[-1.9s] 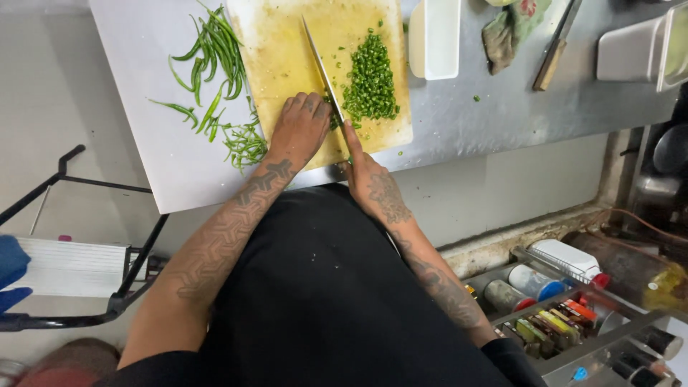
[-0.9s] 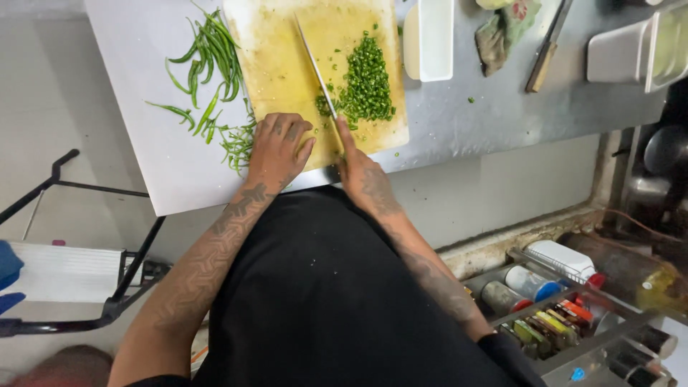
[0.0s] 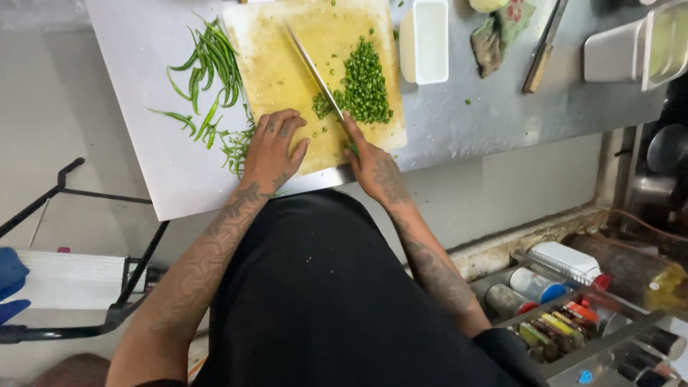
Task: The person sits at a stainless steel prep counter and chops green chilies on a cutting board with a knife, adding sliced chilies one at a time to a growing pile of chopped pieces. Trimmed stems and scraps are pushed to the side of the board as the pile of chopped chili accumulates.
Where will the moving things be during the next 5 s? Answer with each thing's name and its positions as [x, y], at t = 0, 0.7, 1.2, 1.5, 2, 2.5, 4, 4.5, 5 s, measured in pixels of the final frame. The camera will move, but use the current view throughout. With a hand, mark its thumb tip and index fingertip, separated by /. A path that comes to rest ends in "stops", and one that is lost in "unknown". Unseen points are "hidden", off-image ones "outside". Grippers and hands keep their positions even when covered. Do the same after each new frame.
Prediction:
green-handled chef's knife: [329, 97] [347, 100] [335, 150] [355, 120] [365, 114] [351, 125] [325, 96] [331, 103] [322, 95]
green chili pepper: hidden hidden hidden hidden [213, 102] [323, 120] [318, 130] [323, 129] [318, 133]
left hand: [305, 142]/[302, 123] [247, 170]/[242, 158] [204, 72]/[186, 53] [215, 52]/[202, 31] [203, 106]/[204, 94] [317, 124]/[312, 113] [312, 141]/[318, 131] [308, 142]/[316, 130] [316, 141]/[314, 133]
right hand: [349, 152]/[352, 111] [358, 153]/[362, 150] [354, 181]/[362, 188] [365, 161]/[373, 172] [373, 156]/[377, 167] [366, 166]/[371, 162] [344, 158]/[346, 115] [344, 167]/[348, 122] [344, 159]/[346, 111]

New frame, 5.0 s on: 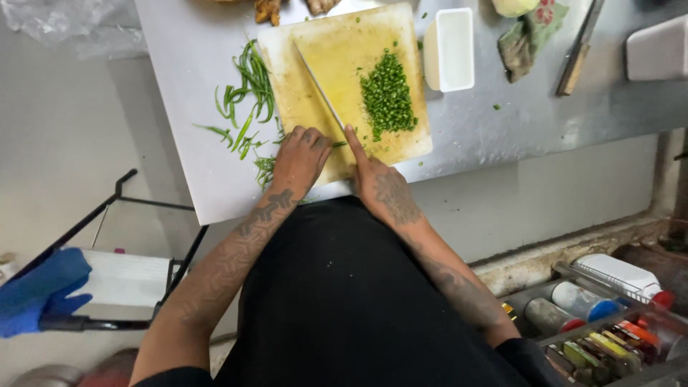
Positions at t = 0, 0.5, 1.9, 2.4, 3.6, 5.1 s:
green-handled chef's knife: [332, 110] [329, 119] [338, 142] [357, 119] [361, 127] [375, 134]
green chili pepper: hidden hidden hidden [228, 130] [308, 130] [349, 137]
left hand: [330, 153]/[328, 145] [328, 151]/[323, 145] [268, 153]/[263, 148] [237, 122]/[229, 114] [315, 133]/[317, 122] [335, 152]/[344, 135]
right hand: [356, 169]/[355, 123] [349, 180]/[348, 137] [365, 184]/[372, 168] [382, 154]/[393, 146] [377, 167]/[388, 161] [394, 189]/[394, 150]

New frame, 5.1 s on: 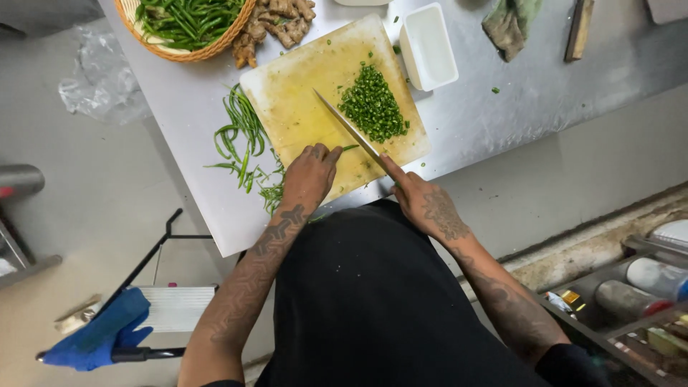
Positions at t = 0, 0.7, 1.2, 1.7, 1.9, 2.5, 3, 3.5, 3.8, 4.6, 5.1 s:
green-handled chef's knife: [363, 142] [343, 138] [341, 143] [334, 131] [339, 140] [334, 135] [322, 131] [322, 129] [319, 123] [322, 136] [325, 142]
green chili pepper: [344, 148] [340, 154] [339, 155] [341, 157] [342, 156] [341, 159] stops
left hand: [333, 165]/[339, 148] [330, 167]/[336, 155] [332, 163]/[334, 158] [333, 165]/[335, 159] [334, 165]/[334, 159] [334, 165]/[332, 162] [334, 166]/[330, 164] stops
right hand: [392, 191]/[384, 154] [373, 184]/[362, 147] [372, 190]/[359, 151] [363, 182]/[355, 143] [369, 193]/[359, 153] [365, 186]/[354, 143] [355, 185]/[343, 144] [351, 179]/[340, 135] [352, 177]/[339, 133] [349, 178]/[335, 135] [355, 190]/[343, 145]

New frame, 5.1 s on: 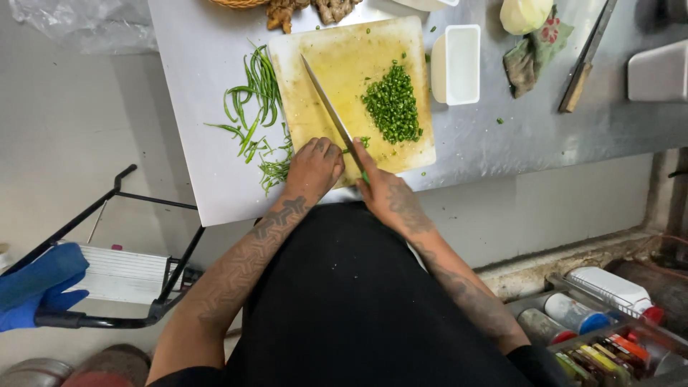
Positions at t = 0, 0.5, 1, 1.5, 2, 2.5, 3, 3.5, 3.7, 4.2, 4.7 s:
green-handled chef's knife: [341, 129] [331, 120] [365, 114] [370, 142] [371, 146] [372, 138] [372, 140] [378, 144] [376, 144] [373, 143] [375, 149]
curved green chili pepper: hidden hidden hidden hidden hidden hidden [253, 73] [314, 124] [336, 133] [335, 119] [337, 138]
light green chili pepper: hidden hidden hidden hidden hidden hidden [291, 71] [330, 49] stops
left hand: [338, 162]/[335, 156] [337, 159]/[333, 153] [318, 168]/[318, 164] [278, 104]/[266, 96] [258, 114]/[251, 101] [263, 60]/[244, 40] [258, 76]/[249, 65] [312, 127]/[312, 120] [329, 138]/[335, 129] [315, 153]/[315, 148] [319, 129]/[327, 126]
right hand: [359, 184]/[360, 136] [351, 178]/[351, 130] [375, 162]/[379, 120] [383, 189]/[387, 158] [385, 188]/[388, 160] [386, 187]/[390, 162] stops

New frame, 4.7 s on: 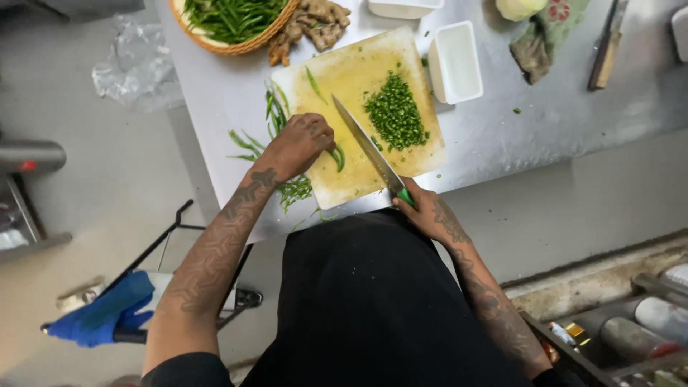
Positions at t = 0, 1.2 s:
left hand: [323, 149]/[330, 146] [349, 152]/[348, 141]

